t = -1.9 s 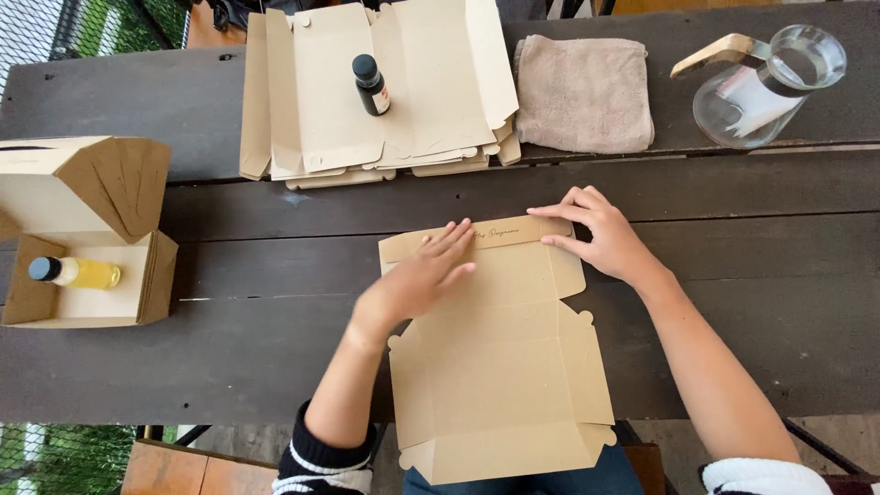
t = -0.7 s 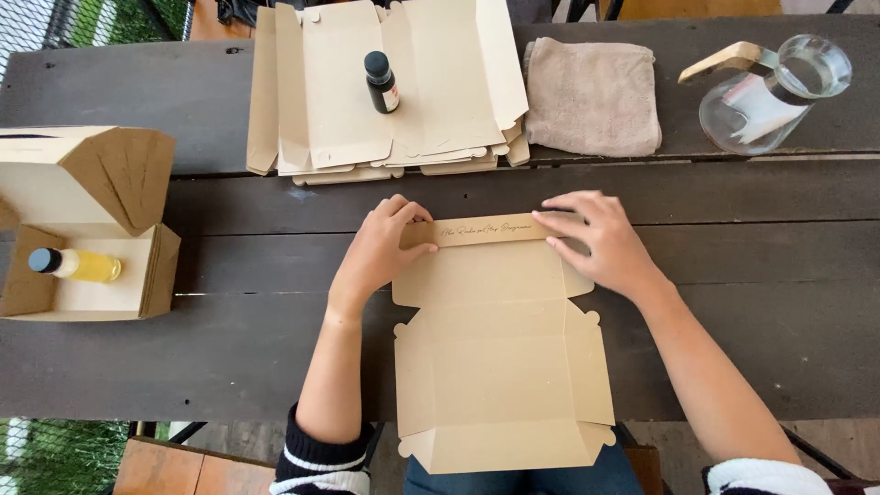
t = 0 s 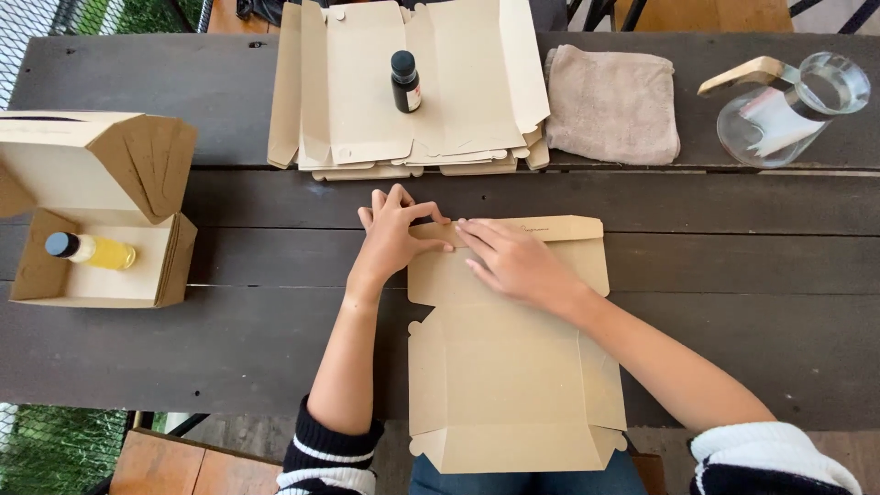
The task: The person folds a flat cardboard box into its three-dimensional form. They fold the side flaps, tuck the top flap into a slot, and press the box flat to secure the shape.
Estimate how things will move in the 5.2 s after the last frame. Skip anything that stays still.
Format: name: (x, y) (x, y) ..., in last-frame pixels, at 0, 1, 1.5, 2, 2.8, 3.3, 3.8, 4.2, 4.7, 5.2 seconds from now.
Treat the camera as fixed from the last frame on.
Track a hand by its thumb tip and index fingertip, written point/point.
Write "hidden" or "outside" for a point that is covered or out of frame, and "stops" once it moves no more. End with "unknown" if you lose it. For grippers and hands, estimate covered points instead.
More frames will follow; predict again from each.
flat brown cardboard box with printed logo: (512, 341) (512, 342) (512, 342) (510, 340) (509, 337) (508, 337) (509, 338) (508, 338) (508, 323) (516, 310)
left hand: (446, 252)/(438, 230) (448, 257)/(414, 218) (446, 258)/(415, 216) (533, 309)/(501, 247) (532, 312)/(501, 259) (532, 311)/(500, 253) (533, 311)/(500, 252) (532, 312)/(501, 258) (531, 312)/(516, 260) (552, 317)/(540, 268)
right hand: (468, 263)/(462, 238) (499, 252)/(486, 229) (572, 247)/(559, 223) (570, 249)/(561, 222) (470, 233)/(448, 226) (537, 234)/(513, 228) (594, 241)/(583, 221) (552, 229)/(549, 212) (555, 207)/(553, 205) (538, 207)/(571, 206)

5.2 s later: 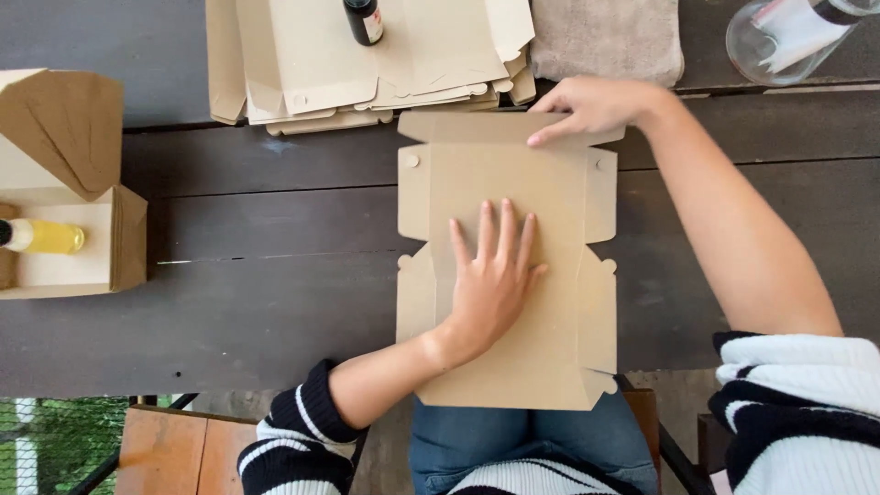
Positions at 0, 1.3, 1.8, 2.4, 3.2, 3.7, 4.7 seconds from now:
flat brown cardboard box with printed logo: (506, 261) (524, 299) (522, 306) (523, 304) (522, 302) (526, 303) (533, 302)
left hand: (544, 266)/(530, 214) (540, 360)/(523, 308) (520, 348)/(525, 298) (510, 283)/(493, 232) (510, 280)/(491, 229) (513, 279)/(493, 229) (570, 270)/(568, 226)
right hand: (525, 146)/(562, 141) (549, 341)/(517, 296) (535, 356)/(507, 304) (510, 337)/(505, 284) (511, 282)/(513, 230) (570, 272)/(580, 222) (581, 272)/(598, 221)

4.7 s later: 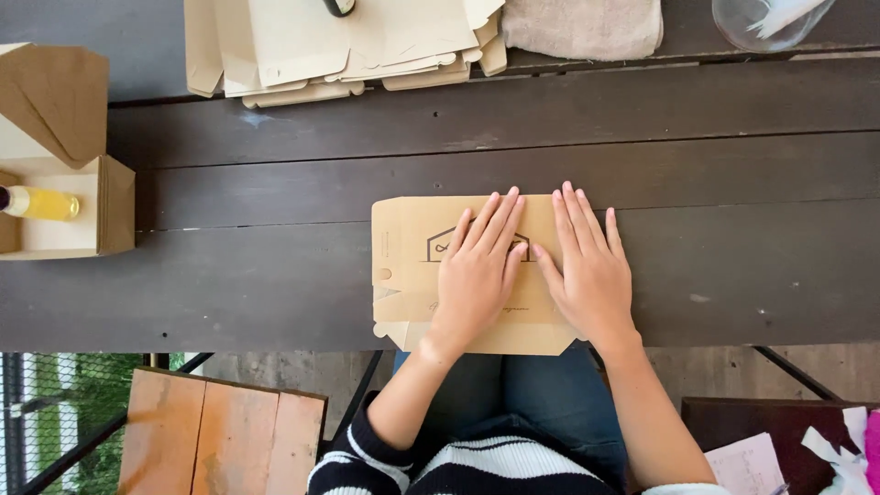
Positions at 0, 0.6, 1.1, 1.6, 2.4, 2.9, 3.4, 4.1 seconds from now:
left hand: (523, 244)/(521, 199) (447, 237)/(437, 194) (431, 242)/(410, 201) (533, 264)/(508, 214) (538, 252)/(514, 203) (428, 247)/(412, 207) (431, 249)/(412, 207) (437, 256)/(401, 209)
right hand: (537, 246)/(553, 195) (530, 248)/(545, 196) (529, 250)/(543, 196) (528, 251)/(542, 197) (534, 254)/(549, 198) (530, 253)/(547, 199) (532, 240)/(534, 202) (460, 243)/(462, 200)

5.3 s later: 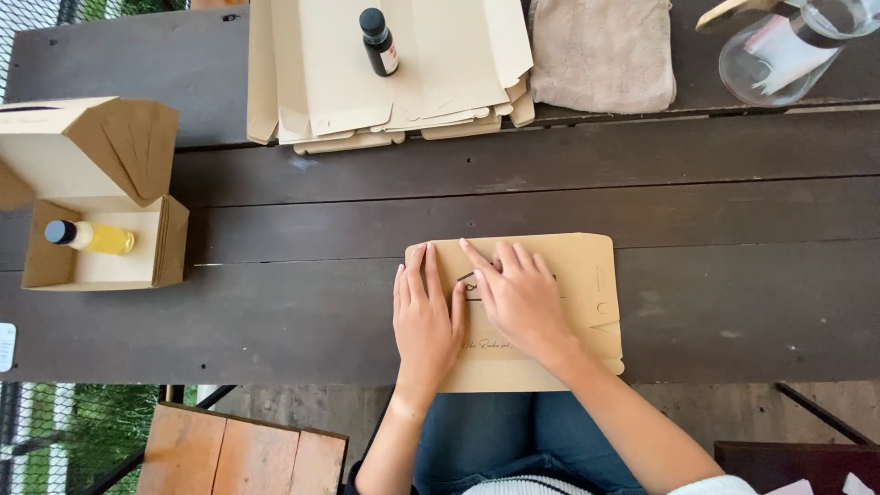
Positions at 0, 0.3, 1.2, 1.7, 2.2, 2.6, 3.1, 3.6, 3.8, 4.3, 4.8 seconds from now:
left hand: (460, 284)/(432, 246) (464, 283)/(434, 245) (464, 283)/(434, 243) (464, 286)/(433, 245) (464, 299)/(427, 251) (469, 285)/(428, 245) (469, 285)/(435, 244) (469, 284)/(441, 245) (483, 280)/(456, 242) (574, 287)/(559, 245) (574, 287)/(575, 246)
right hand: (478, 274)/(461, 247) (512, 274)/(495, 248) (558, 269)/(554, 234) (473, 277)/(475, 269) (441, 272)/(443, 272) (496, 274)/(475, 242) (547, 269)/(532, 241) (586, 268)/(574, 237) (581, 269)/(572, 237) stops

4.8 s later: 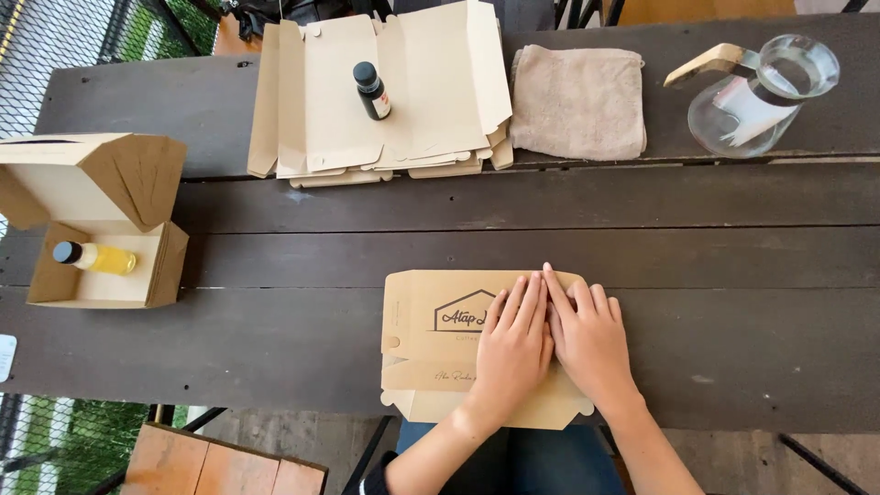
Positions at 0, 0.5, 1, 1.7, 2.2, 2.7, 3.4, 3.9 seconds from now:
left hand: (546, 323)/(547, 283) (546, 322)/(544, 282) (543, 322)/(539, 279) (539, 323)/(534, 278) (536, 320)/(530, 279) (535, 317)/(524, 275) (532, 318)/(516, 276) (529, 316)/(516, 276)

